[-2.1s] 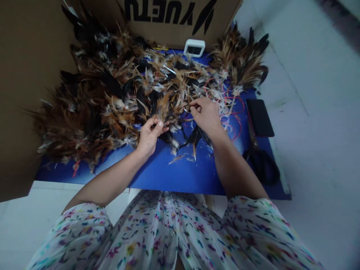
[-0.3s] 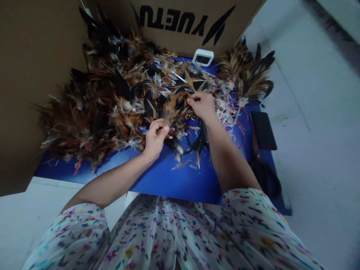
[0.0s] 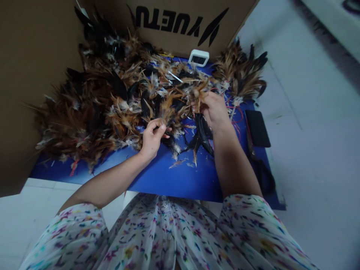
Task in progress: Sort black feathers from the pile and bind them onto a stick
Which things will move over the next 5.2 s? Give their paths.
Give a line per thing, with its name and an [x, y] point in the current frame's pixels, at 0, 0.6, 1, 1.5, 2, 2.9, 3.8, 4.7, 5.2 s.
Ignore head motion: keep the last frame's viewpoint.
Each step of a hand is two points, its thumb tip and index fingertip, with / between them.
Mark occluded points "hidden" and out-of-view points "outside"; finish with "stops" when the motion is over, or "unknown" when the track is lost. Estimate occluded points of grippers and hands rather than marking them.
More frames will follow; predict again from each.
bunch of brown feathers: [165, 114] [164, 112] [163, 111] [163, 111] [165, 113] [171, 118] [181, 127] [182, 124] [182, 123]
single tan feather: [197, 94] [205, 110] [194, 114] [184, 113] [190, 113] [193, 118] hidden hidden hidden
left hand: [168, 125]/[163, 128] [168, 124]/[161, 127] [166, 123]/[160, 127] [166, 123]/[160, 127] [169, 125]/[162, 129] [175, 130]/[167, 133] [183, 139]/[174, 141] stops
right hand: [198, 95]/[192, 99] [206, 99]/[199, 111] [203, 111]/[200, 113] [183, 120]/[177, 121] [192, 127]/[191, 128] [187, 136]/[189, 131] [182, 135]/[185, 132] [179, 135]/[182, 134] [181, 135]/[181, 134]

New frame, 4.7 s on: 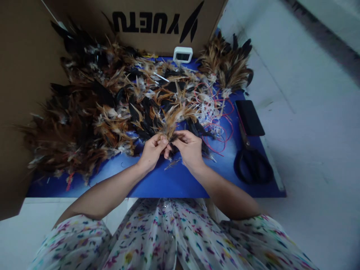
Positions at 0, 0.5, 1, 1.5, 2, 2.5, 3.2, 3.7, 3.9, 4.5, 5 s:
looped white string: hidden hidden hidden hidden hidden hidden [210, 148] [197, 163] [185, 146] stops
thin red string: [231, 130] [231, 130] [231, 130] [224, 130] [225, 138] [223, 135] [237, 138] stops
right hand: [169, 137]/[172, 134] [170, 136]/[171, 134] [195, 131]/[194, 129] [224, 128]/[223, 126] [229, 126]/[228, 127] [219, 123]/[219, 125] [213, 153]/[214, 157] [207, 173]/[203, 171] [218, 161]/[219, 163] [219, 159]/[219, 161] [204, 151]/[204, 154]

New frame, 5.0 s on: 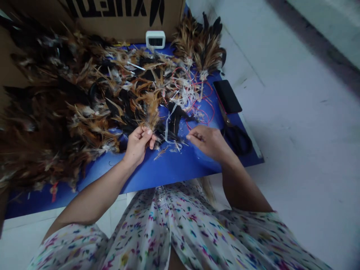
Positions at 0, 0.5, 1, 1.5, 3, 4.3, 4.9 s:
bunch of brown feathers: [151, 115] [151, 115] [151, 115] [151, 115] [151, 115] [151, 119] [156, 126]
white binding string: hidden hidden hidden [191, 97] [204, 88] [171, 150] [167, 135]
left hand: [155, 130]/[148, 133] [155, 130]/[148, 133] [155, 130]/[148, 133] [155, 131]/[148, 134] [155, 130]/[149, 134] [156, 134]/[149, 137] [159, 140]/[154, 140]
right hand: [188, 136]/[189, 139] [189, 122]/[188, 124] [187, 110]/[184, 108] [191, 106]/[191, 108] [215, 93]/[215, 97] [173, 153]/[175, 153] [168, 135]/[172, 136]

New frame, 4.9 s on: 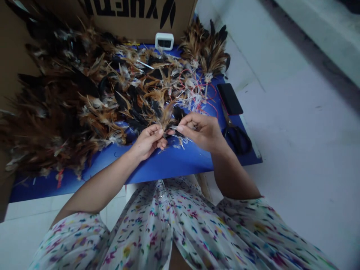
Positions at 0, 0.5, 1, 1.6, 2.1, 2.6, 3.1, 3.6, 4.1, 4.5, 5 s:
bunch of brown feathers: [165, 119] [164, 117] [163, 116] [175, 124] [177, 129] [170, 119] [175, 125] [165, 115] [167, 116] [170, 117] [169, 119]
white binding string: [175, 128] [176, 125] [177, 127] [168, 140] [169, 125] [163, 132] [165, 127] [159, 124] [160, 125] [163, 126] [163, 128]
left hand: [167, 131]/[161, 133] [166, 129]/[160, 132] [165, 127]/[158, 130] [167, 132]/[164, 138] [169, 133]/[167, 139] [162, 125]/[160, 131] [165, 129]/[164, 134] [157, 122]/[156, 127] [157, 126]/[158, 129] [161, 126]/[163, 128] [159, 126]/[162, 127]
right hand: [177, 128]/[179, 130] [186, 119]/[191, 123] [190, 124]/[194, 128] [172, 148]/[174, 152] [165, 117]/[170, 118] [170, 139]/[166, 142] [163, 122]/[165, 123] [165, 128]/[160, 129] [160, 123]/[172, 132] [164, 121]/[175, 128] [164, 126]/[175, 130]

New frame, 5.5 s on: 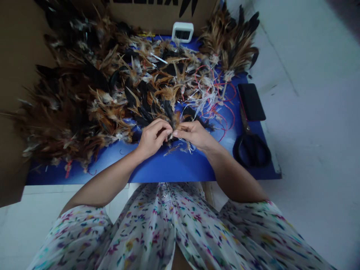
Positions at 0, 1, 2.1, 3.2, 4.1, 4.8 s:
bunch of brown feathers: [175, 124] [178, 128] [180, 137] [182, 135] stops
left hand: [171, 130]/[170, 132] [174, 130]/[170, 131] [180, 136]/[174, 137] [175, 133]/[171, 132] [177, 135]/[172, 135] [177, 135]/[172, 135]
right hand: [170, 133]/[182, 137] [173, 134]/[180, 139] [177, 130]/[181, 134] [178, 134]/[177, 135] [178, 137]/[179, 135] [178, 134]/[177, 138]

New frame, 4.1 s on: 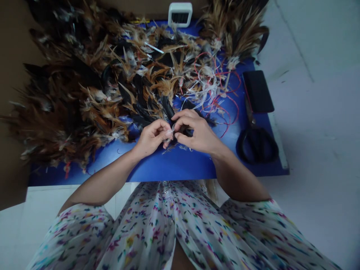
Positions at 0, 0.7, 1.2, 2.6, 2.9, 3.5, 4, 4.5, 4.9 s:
left hand: [173, 133]/[169, 133] [173, 134]/[168, 133] [174, 133]/[168, 132] [173, 135]/[164, 132] [173, 134]/[164, 131] [169, 130]/[162, 129] [167, 130]/[166, 131] stops
right hand: [176, 135]/[176, 133] [176, 131]/[174, 135] [175, 131]/[175, 134] [174, 132]/[171, 133] [174, 134]/[172, 136] [171, 134]/[172, 133] stops

